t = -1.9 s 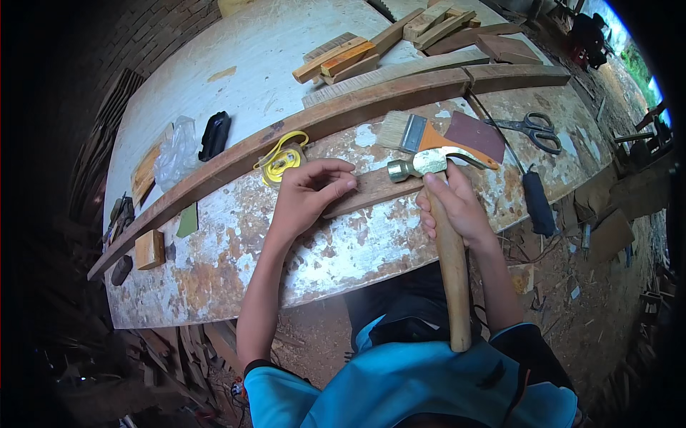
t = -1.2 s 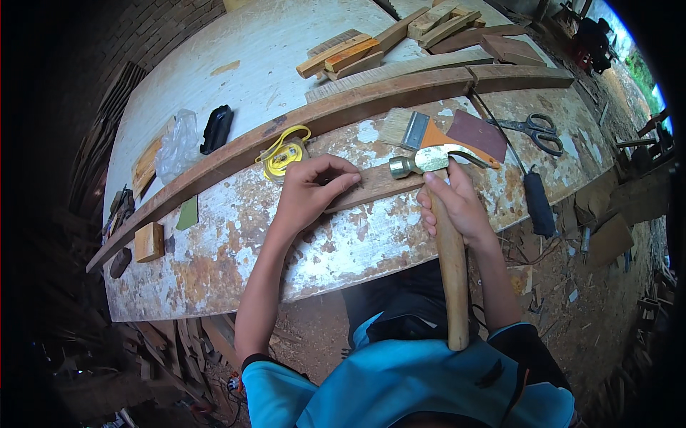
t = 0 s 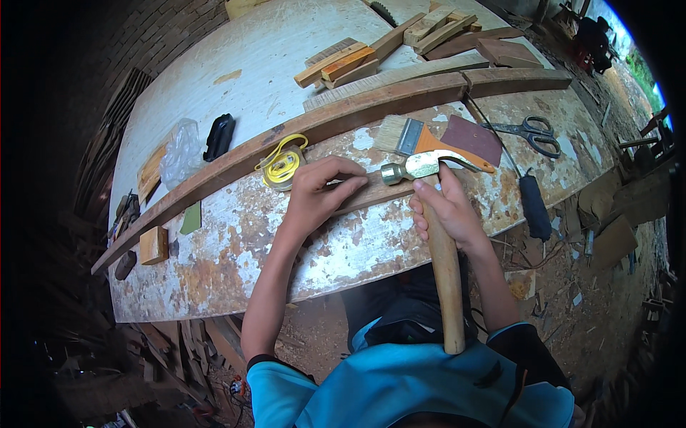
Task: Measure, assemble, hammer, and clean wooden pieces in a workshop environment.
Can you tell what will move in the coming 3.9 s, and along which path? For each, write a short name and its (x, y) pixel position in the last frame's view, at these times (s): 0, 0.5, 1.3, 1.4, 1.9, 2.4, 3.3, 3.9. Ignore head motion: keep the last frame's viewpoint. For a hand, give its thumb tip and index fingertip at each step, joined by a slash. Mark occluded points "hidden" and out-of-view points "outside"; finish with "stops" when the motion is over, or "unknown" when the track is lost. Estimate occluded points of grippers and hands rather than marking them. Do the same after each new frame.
claw hammer with wooden handle: (439, 229) (440, 230) (439, 230) (439, 230) (444, 232) (444, 212) (440, 194) (441, 198)
right hand: (415, 184)/(415, 178) (417, 183)/(417, 177) (416, 184)/(416, 176) (417, 184)/(417, 176) (410, 187)/(411, 178) (379, 176)/(384, 159) (391, 170)/(388, 151) (388, 177)/(389, 159)

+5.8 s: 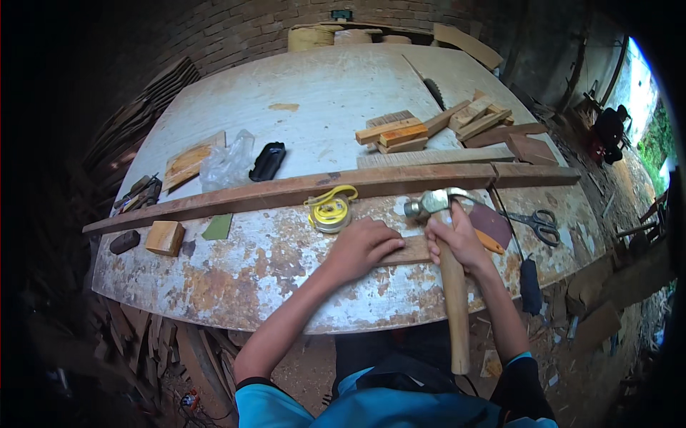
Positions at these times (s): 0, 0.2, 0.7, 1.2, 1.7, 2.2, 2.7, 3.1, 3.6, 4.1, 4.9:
claw hammer with wooden handle: (450, 262) (445, 260) (442, 256) (449, 263) (461, 262) (448, 265) (446, 269) (443, 269) (447, 268) (450, 259) (465, 251)
short flat brown wooden plank: (405, 250) (405, 250) (405, 250) (405, 250) (401, 267) (299, 143) (315, 166) stops
nailed stack of orange and brown wood pieces: (393, 133) (393, 133) (393, 133) (393, 133) (393, 133) (393, 133) (393, 133) (392, 128) (384, 116) (391, 245) (393, 252)
left hand: (397, 244)/(395, 241) (382, 226)/(381, 223) (211, 149)/(210, 151) (369, 256)/(371, 217) (372, 292)/(360, 259) (280, 163)/(273, 145) (312, 154)/(309, 142) (389, 148)/(368, 110) (375, 150)/(350, 94) (389, 282)/(365, 213) (388, 224)/(376, 232)
right hand: (427, 221)/(429, 214) (420, 226)/(421, 217) (429, 211)/(423, 211) (423, 225)/(424, 216) (439, 241)/(425, 222) (415, 243)/(410, 231) (411, 245)/(406, 233) (408, 244)/(406, 234) (411, 242)/(411, 235) (420, 223)/(418, 216) (458, 196)/(455, 209)

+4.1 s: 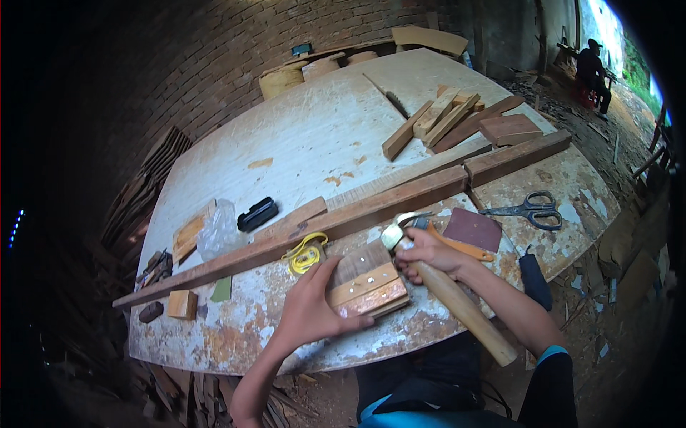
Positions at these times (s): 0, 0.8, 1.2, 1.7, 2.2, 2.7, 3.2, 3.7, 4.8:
claw hammer with wooden handle: (437, 281) (451, 270) (450, 282) (446, 304) (445, 311) (438, 317) (448, 313) (444, 310) (463, 301)
nailed stack of orange and brown wood pieces: (364, 285) (373, 288) (380, 285) (373, 290) (373, 289) (374, 288) (375, 289) (385, 290) (379, 281)
left hand: (368, 320)/(336, 259) (360, 264)/(358, 271) (370, 257)/(370, 260) (371, 260)/(370, 261) (370, 258)/(368, 261) (371, 257)/(370, 259) (372, 254)/(374, 258) (378, 257)/(378, 261) (372, 253)/(372, 258)
right hand: (396, 254)/(395, 246) (430, 215)/(430, 229) (418, 236)/(418, 247) (383, 295)/(385, 270) (380, 305)/(381, 273) (375, 305)/(372, 274) (387, 304)/(396, 277) (392, 302)/(394, 267) (408, 279)/(420, 257)

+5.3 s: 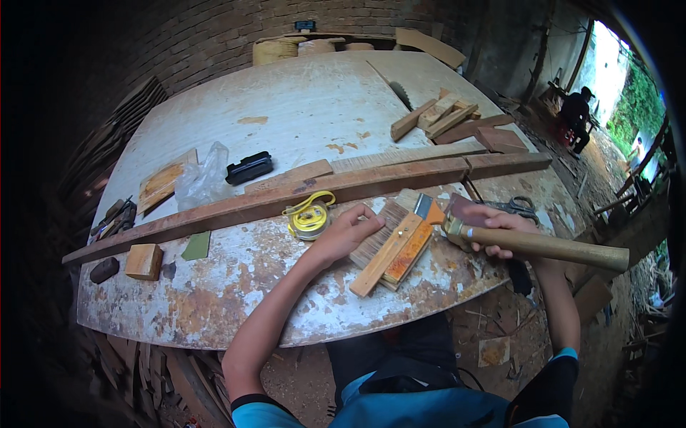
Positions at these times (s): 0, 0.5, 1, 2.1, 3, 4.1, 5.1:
claw hammer with wooden handle: (520, 242) (509, 251) (504, 183) (446, 169) (445, 152) (440, 153) (436, 183)
nailed stack of orange and brown wood pieces: (391, 248) (391, 247) (394, 244) (388, 253) (412, 241) (415, 250) (430, 259)
left hand: (382, 220)/(376, 226) (381, 218)/(377, 224) (384, 226)/(379, 226) (379, 224)/(383, 224) (432, 247)/(394, 220) (413, 288)/(413, 271) (405, 276)/(407, 217)
right hand: (487, 224)/(468, 218) (488, 257)/(475, 220) (492, 178)/(489, 177) (421, 137)/(430, 129) (446, 79)/(452, 77) (442, 91)/(446, 93) (377, 111)/(379, 83)

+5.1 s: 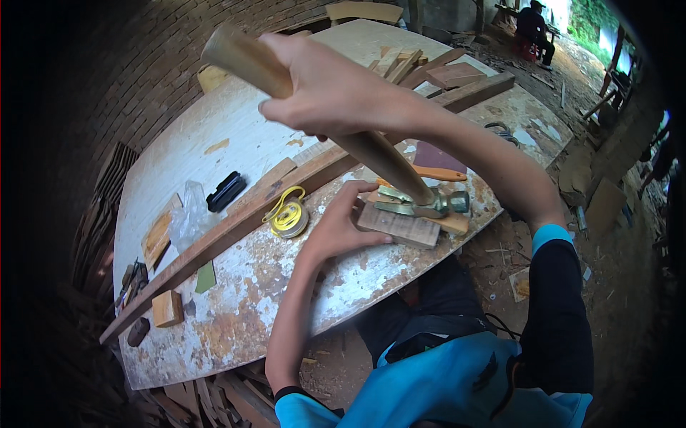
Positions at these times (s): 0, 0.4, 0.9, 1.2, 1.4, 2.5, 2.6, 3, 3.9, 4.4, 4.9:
claw hammer with wooden handle: (364, 148) (399, 115) (439, 102) (427, 107) (420, 107) (431, 112) (438, 110) (411, 107) (382, 117) (395, 119) (424, 143)
nailed stack of orange and brown wood pieces: (409, 217) (395, 202) (424, 191) (426, 184) (423, 183) (411, 199) (412, 199) (384, 201) (391, 195) (370, 202) (360, 211)
left hand: (390, 242)/(374, 184) (395, 234)/(363, 187) (442, 222)/(421, 192) (453, 217)/(442, 182) (445, 204)/(436, 172) (428, 227)/(419, 199) (425, 229)/(418, 201) (406, 226)/(400, 205) (390, 167)/(393, 166) (378, 165)/(382, 155) (368, 166)/(358, 173)
right hand: (277, 110)/(274, 82) (344, 29)/(336, 5) (426, 4)/(431, 8) (404, 16)/(408, 14) (394, 21)/(395, 21) (419, 50)/(404, 54) (434, 54)/(412, 61) (371, 62)/(374, 61) (279, 7)/(300, 13) (343, 5)/(355, 6) outside

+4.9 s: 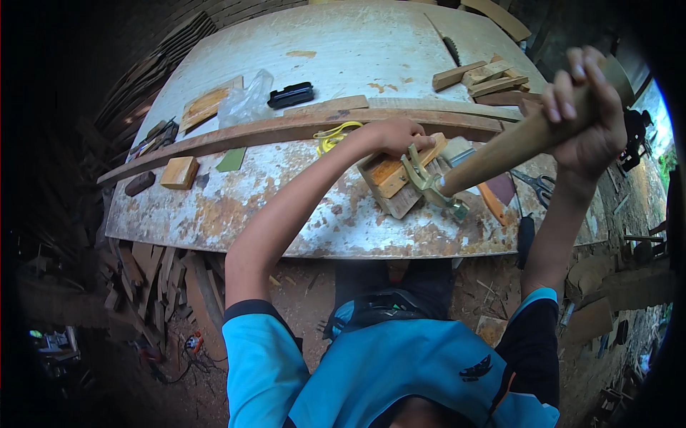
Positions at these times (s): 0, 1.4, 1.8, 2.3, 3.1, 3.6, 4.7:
claw hammer with wooden handle: (498, 153) (448, 132) (436, 129) (439, 129) (481, 146) (458, 142) (459, 136)
nailed stack of orange and brown wood pieces: (404, 175) (438, 193) (434, 193) (433, 190) (428, 163) (420, 181) (407, 192)
left hand: (435, 143)/(420, 144) (442, 222)/(462, 174) (444, 222)/(451, 173) (446, 219)/(452, 170) (451, 206)/(478, 192) (439, 208)/(456, 183) (432, 231)/(451, 211)
right hand: (601, 79)/(584, 62) (447, 76)/(450, 77) (416, 70)/(422, 71) (419, 66)/(426, 68) (495, 91)/(496, 93) (462, 78)/(462, 79) (455, 65)/(461, 60)

